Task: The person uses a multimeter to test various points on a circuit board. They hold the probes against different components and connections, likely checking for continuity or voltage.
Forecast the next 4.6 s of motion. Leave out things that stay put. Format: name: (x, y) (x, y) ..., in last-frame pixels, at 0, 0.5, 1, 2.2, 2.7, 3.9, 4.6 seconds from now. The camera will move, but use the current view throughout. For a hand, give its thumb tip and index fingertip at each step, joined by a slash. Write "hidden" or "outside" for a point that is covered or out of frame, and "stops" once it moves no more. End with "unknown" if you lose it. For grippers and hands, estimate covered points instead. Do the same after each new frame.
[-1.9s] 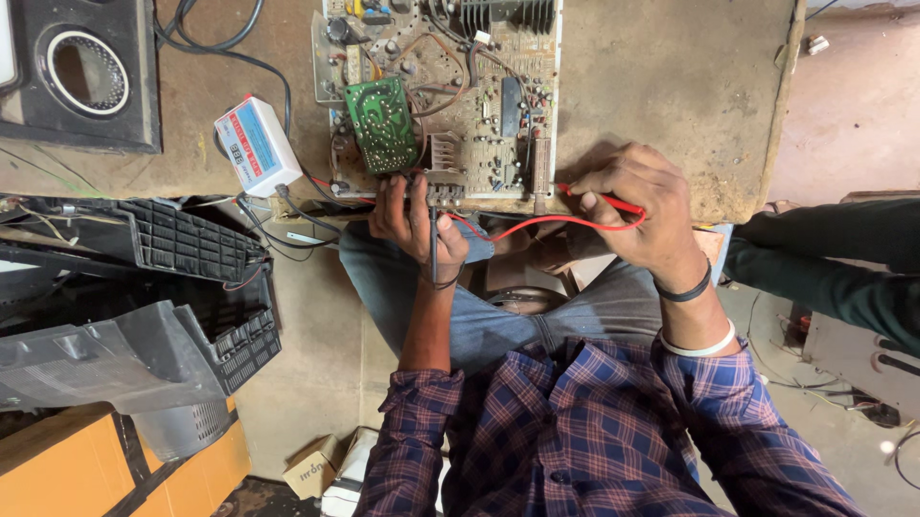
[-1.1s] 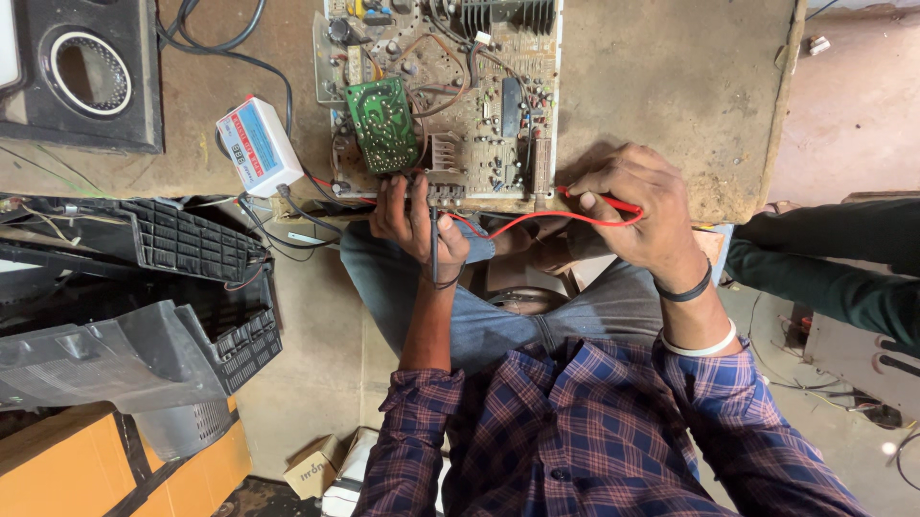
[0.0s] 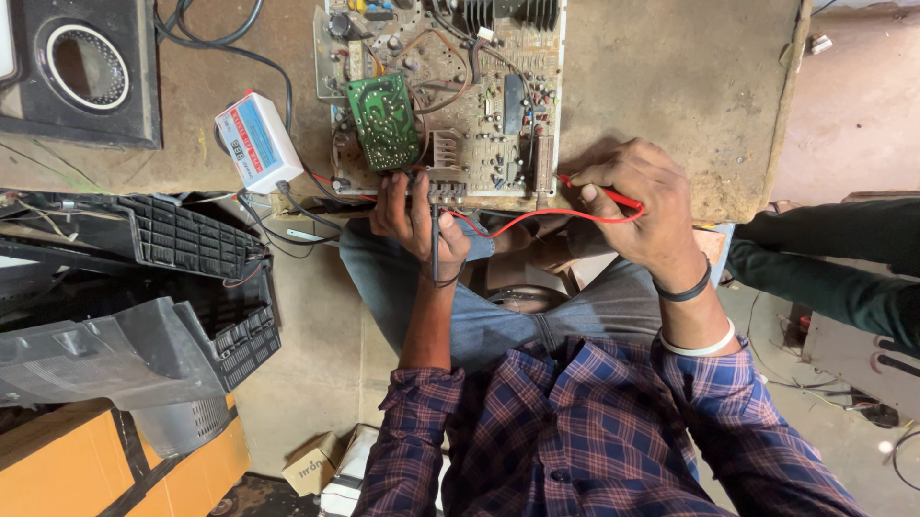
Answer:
red multimeter probe: (604, 192) (604, 186) (601, 175) (603, 182) (603, 183) (600, 180) (591, 143)
right hand: (580, 187)/(583, 183) (584, 184)/(586, 174) (581, 176)/(581, 160) (579, 180)/(581, 171) (580, 182)/(582, 175) (574, 180)/(580, 168) (572, 151)/(577, 147)

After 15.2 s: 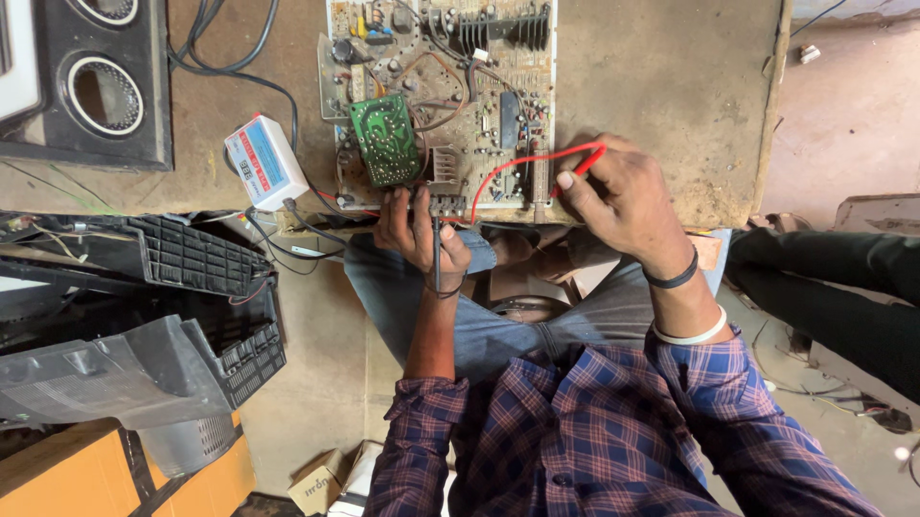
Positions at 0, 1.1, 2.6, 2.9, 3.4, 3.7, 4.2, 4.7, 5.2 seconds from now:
right hand: (560, 178)/(573, 177) (563, 175)/(575, 174) (560, 177)/(574, 178) (562, 174)/(576, 173) (566, 176)/(577, 178) (563, 178)/(576, 177) (570, 168)/(582, 167) (572, 165)/(578, 159) (570, 164)/(576, 158)

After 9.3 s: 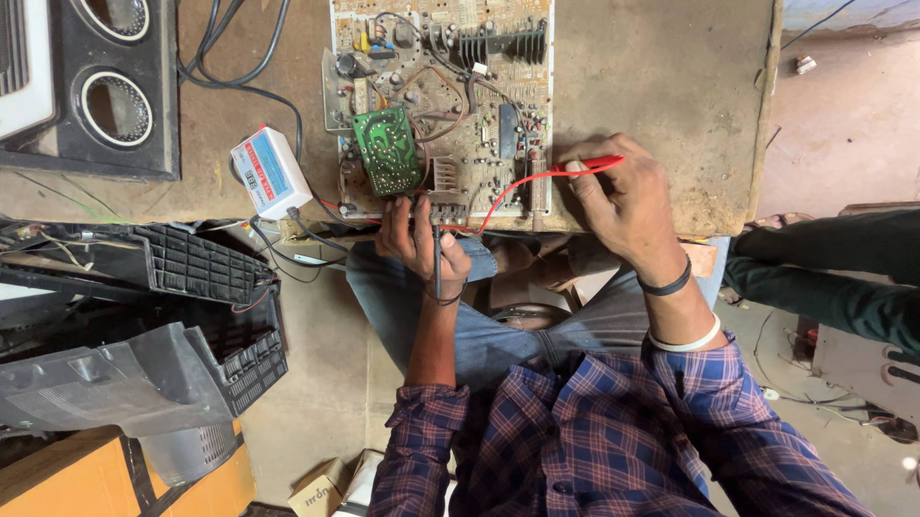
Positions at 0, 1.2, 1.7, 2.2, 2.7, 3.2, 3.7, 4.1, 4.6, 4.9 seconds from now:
right hand: (572, 169)/(574, 162) (571, 168)/(573, 165) (571, 168)/(572, 161) (576, 177)/(577, 173) (571, 183)/(574, 179) (578, 192)/(576, 186) (575, 192)/(571, 186) (567, 183)/(570, 181) stops

